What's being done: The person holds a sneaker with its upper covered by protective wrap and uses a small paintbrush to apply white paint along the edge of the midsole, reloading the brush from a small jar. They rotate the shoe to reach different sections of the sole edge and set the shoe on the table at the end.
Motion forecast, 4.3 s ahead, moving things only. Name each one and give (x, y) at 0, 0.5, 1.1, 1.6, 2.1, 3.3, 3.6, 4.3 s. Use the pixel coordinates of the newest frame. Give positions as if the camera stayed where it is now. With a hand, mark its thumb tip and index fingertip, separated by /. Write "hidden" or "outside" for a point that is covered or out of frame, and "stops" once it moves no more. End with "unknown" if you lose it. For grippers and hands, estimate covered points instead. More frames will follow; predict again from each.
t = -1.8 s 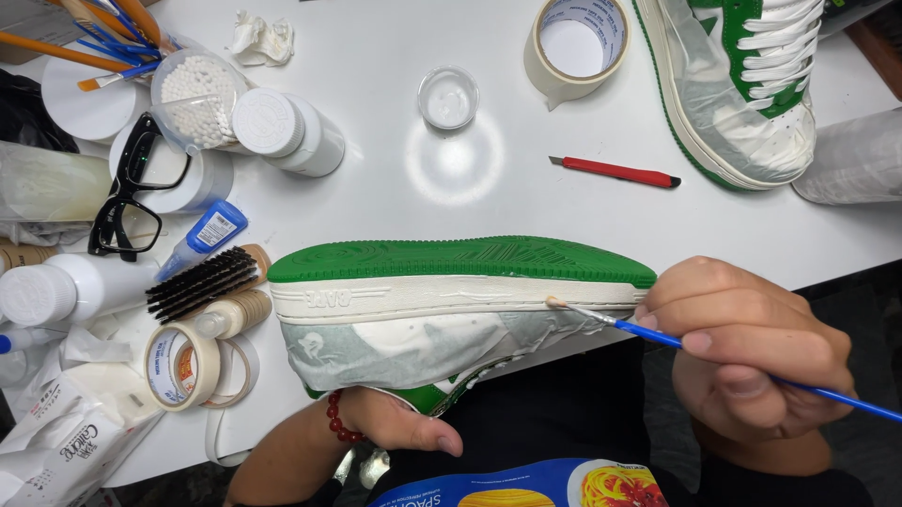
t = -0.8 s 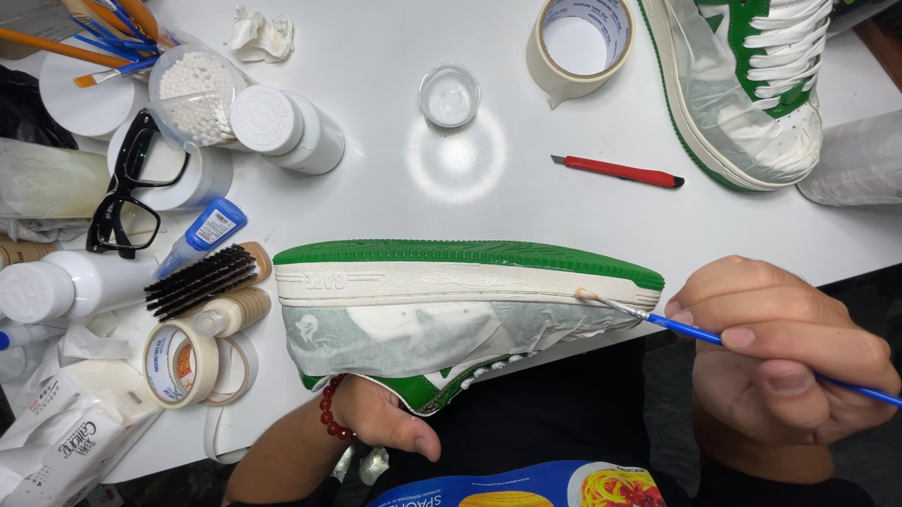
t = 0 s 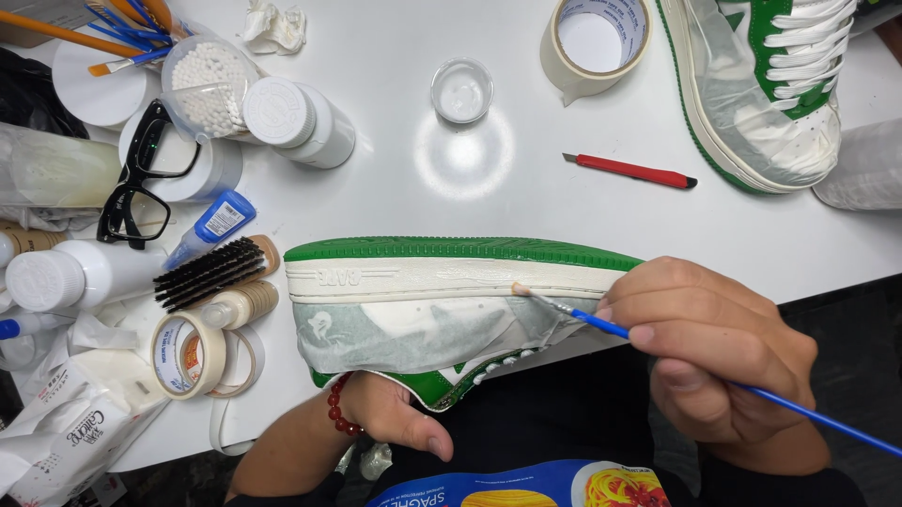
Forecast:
green and white taped sneaker: (462, 310) (463, 307) (457, 305) (453, 304) (453, 305) (438, 299) (435, 298) (425, 292)
small blue-handled paintbrush: (708, 369) (710, 365) (751, 342) (773, 338) (784, 346) (667, 383) (731, 362) (684, 371)
left hand: (435, 452)/(471, 337) (434, 449)/(468, 330) (429, 445)/(463, 326) (416, 445)/(450, 320) (410, 440)/(445, 315) (480, 447)/(494, 321) (493, 445)/(501, 317) (498, 433)/(492, 311)
right hand: (670, 346)/(649, 323) (678, 341)/(659, 321) (766, 334)/(738, 318) (796, 327)/(769, 314) (815, 338)/(790, 323) (642, 386)/(635, 337) (715, 358)/(695, 328) (670, 351)/(666, 321)

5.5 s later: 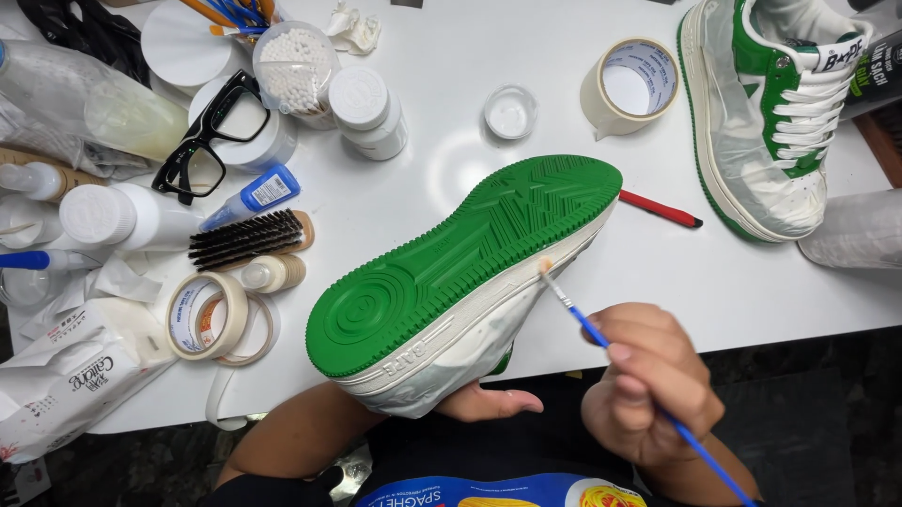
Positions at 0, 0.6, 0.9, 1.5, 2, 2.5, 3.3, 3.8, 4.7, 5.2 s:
green and white taped sneaker: (459, 282) (455, 277) (458, 279) (452, 277) (446, 275) (454, 271) (445, 265) (441, 268) (451, 286) (451, 280)
small blue-handled paintbrush: (648, 384) (555, 408) (599, 391) (496, 435) (524, 425) (551, 400) (513, 413) (489, 420) (687, 324) (687, 321)
left hand: (530, 417)/(529, 298) (537, 409)/(530, 273) (536, 408)/(530, 274) (540, 398)/(528, 266) (533, 380)/(518, 269) (542, 373)/(526, 272) (528, 356)/(511, 257) (523, 358)/(503, 250) (526, 400)/(520, 285) (513, 408)/(515, 296)
right hand: (642, 369)/(638, 342) (554, 406)/(551, 375) (587, 378)/(586, 346) (505, 450)/(502, 418) (525, 444)/(524, 411) (561, 424)/(559, 386) (513, 436)/(512, 401) (493, 423)/(490, 394) (683, 312)/(657, 291) (701, 311)/(672, 287)

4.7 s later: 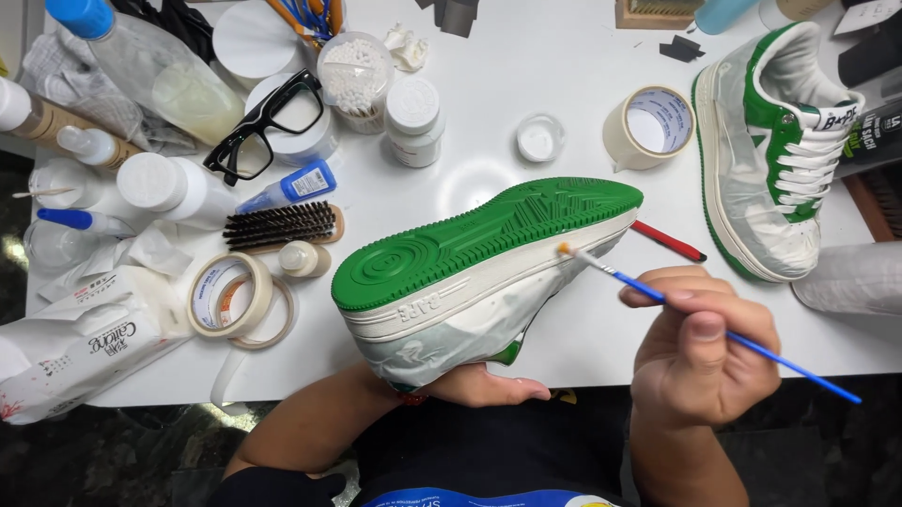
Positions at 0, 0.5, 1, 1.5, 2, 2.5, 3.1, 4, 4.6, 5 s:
green and white taped sneaker: (479, 282) (478, 278) (475, 281) (455, 276) (466, 272) (477, 273) (479, 272) (448, 294) (404, 378) (419, 360)
small blue-handled paintbrush: (708, 324) (707, 322) (740, 325) (804, 318) (830, 299) (778, 277) (782, 302) (822, 202) (551, 103) (563, 96)
left hand: (540, 399)/(545, 287) (525, 406)/(536, 300) (515, 417)/(526, 305) (473, 420)/(487, 314) (408, 404)/(438, 292) (381, 396)/(424, 275) (378, 401)/(408, 278) (370, 425)/(414, 301) (353, 428)/(368, 361) (341, 377)/(376, 333)
right hand: (706, 311)/(681, 294) (721, 312)/(693, 293) (740, 313)/(713, 296) (809, 302)/(765, 290) outside/(849, 298) (811, 274)/(772, 262) (868, 290)/(804, 286) (834, 205)/(792, 215) (532, 103)/(540, 113) (546, 86)/(551, 102)

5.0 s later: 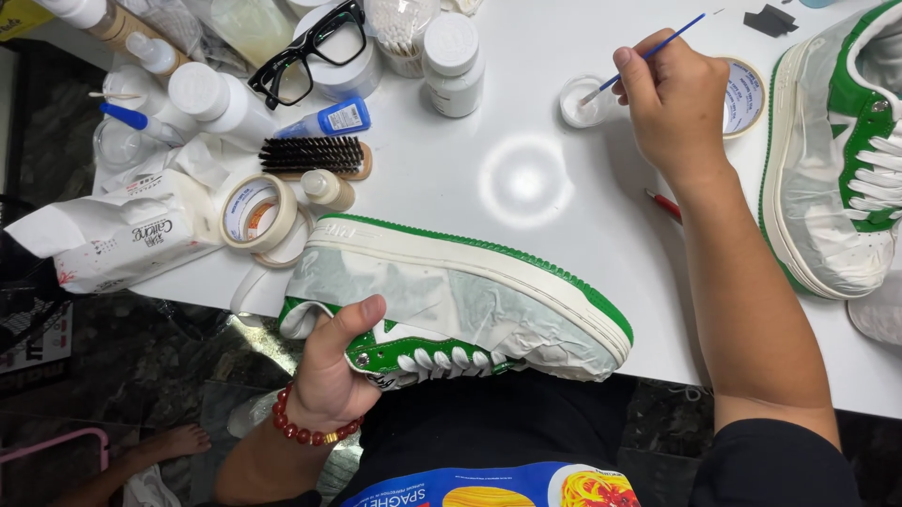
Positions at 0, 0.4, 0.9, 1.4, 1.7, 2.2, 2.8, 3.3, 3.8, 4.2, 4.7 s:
green and white taped sneaker: (448, 304) (457, 297) (447, 285) (445, 281) (442, 282) (438, 283) (435, 287) (437, 291) (433, 292) (426, 294) (427, 304)
small blue-handled paintbrush: (641, 59) (762, 85) (782, 330) (788, 351) (799, 379) (797, 406) (801, 389) (796, 404) (797, 410) (783, 409) (775, 408)
left hand: (372, 303)/(411, 274) (369, 261)/(428, 245) (342, 257)/(398, 228) (327, 255)/(385, 214) (324, 260)/(384, 221) (322, 292)/(381, 239) (322, 308)/(376, 242) (333, 320)/(375, 245) (336, 320)/(376, 246) (334, 338)/(366, 251) (352, 373)/(377, 263)
right hand: (625, 46)/(627, 65) (794, 64)/(767, 90) (893, 330)/(819, 305) outside/(818, 338) outside/(829, 374) outside/(820, 408) outside/(817, 387) (853, 458)/(778, 398) (852, 476)/(779, 403) (812, 452)/(759, 398) (768, 427)/(724, 375)

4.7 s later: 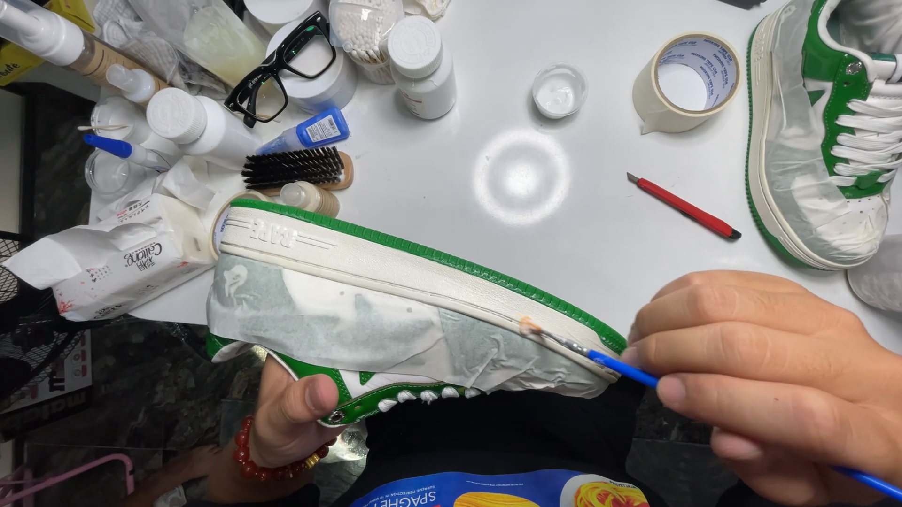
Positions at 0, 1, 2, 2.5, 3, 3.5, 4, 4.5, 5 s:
small blue-handled paintbrush: (713, 408) (703, 386) (728, 402) (730, 347) (656, 340) (703, 349) (746, 378) (766, 384) (780, 400)
left hand: (323, 392)/(352, 278) (328, 385)/(352, 271) (316, 371)/(350, 276) (303, 336)/(361, 267) (314, 348)/(375, 275) (311, 348)/(374, 286) (293, 341)/(365, 285) (277, 324)/(351, 267) (272, 326)/(345, 265)
right hand: (706, 429)/(664, 377) (740, 421)/(695, 365) (781, 450)/(721, 390) (839, 397)/(775, 345) (641, 361)/(634, 310) (805, 369)/(763, 336) (843, 416)/(810, 369) outside/(827, 385) (820, 431)/(796, 379)

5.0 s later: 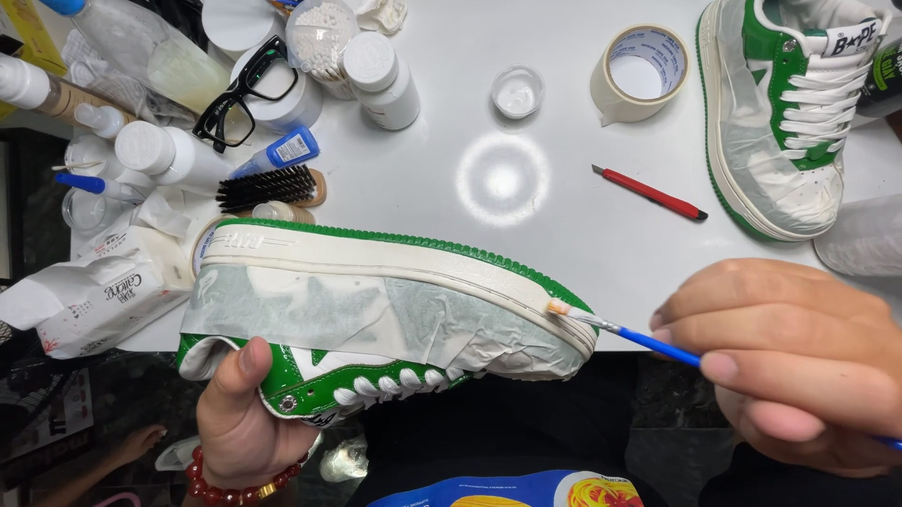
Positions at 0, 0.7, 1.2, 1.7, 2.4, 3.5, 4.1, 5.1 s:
green and white taped sneaker: (378, 315) (366, 318) (358, 319) (363, 327) (366, 321) (369, 310) (362, 310) (343, 319)
small blue-handled paintbrush: (727, 373) (726, 383) (717, 385) (589, 383) (647, 381) (737, 398) (737, 371) (691, 381)
left hand: (248, 344)/(323, 280) (264, 375)/(325, 293) (279, 392)/(322, 286) (340, 418)/(382, 309) (322, 408)/(366, 293) (258, 362)/(317, 276) (241, 369)/(299, 274) (259, 419)/(278, 283)
right hand: (764, 400)/(741, 352) (723, 394)/(688, 355) (713, 392)/(680, 354) (579, 412)/(561, 342) (645, 379)/(623, 345) (760, 436)/(704, 392) (754, 419)/(709, 363) (720, 416)/(703, 361)

